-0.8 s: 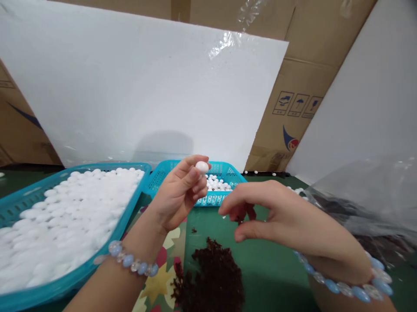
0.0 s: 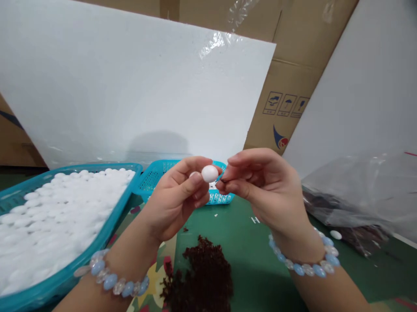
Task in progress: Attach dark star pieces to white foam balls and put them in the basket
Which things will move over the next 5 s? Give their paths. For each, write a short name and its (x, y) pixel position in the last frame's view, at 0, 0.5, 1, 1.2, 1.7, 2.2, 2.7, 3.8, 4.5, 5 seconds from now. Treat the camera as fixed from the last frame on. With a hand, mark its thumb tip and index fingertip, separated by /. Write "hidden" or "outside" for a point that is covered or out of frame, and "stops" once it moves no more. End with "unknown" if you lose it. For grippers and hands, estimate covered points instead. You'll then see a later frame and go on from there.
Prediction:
white foam ball: (210, 173) (210, 175) (212, 177) (213, 179) (216, 181) (219, 183) (218, 184) (222, 199) (217, 169) (221, 165)
white foam ball: (194, 175) (195, 175) (197, 177) (197, 178) (198, 181) (200, 184) (198, 187) (203, 199) (194, 180) (189, 170)
small dark star piece: (223, 180) (223, 182) (227, 184) (227, 186) (231, 188) (231, 189) (230, 187) (232, 196) hidden hidden
left hand: (213, 175)/(211, 163) (215, 174)/(210, 171) (216, 178)/(211, 175) (220, 179)/(213, 174) (225, 180)/(216, 178) (222, 184)/(210, 187) (223, 187)/(215, 190) (226, 205)/(212, 213) (214, 182)/(215, 173) (205, 172)/(205, 158)
right hand: (222, 187)/(233, 163) (222, 189)/(238, 167) (229, 187)/(248, 167) (233, 187)/(252, 172) (233, 190)/(258, 174) (227, 191)/(253, 168) (231, 188)/(251, 172) (222, 195)/(232, 187) (214, 178)/(222, 164) (219, 169)/(218, 156)

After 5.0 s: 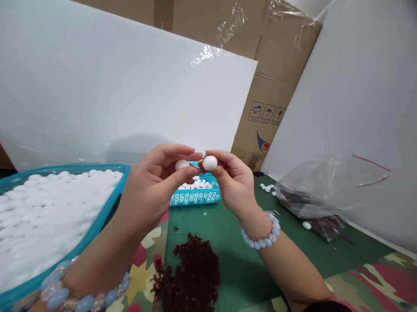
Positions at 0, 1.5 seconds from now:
white foam ball: (182, 166) (166, 157)
left hand: (197, 168)/(197, 155) (174, 161)/(170, 149)
right hand: (208, 166)/(207, 155) (188, 242)/(185, 248)

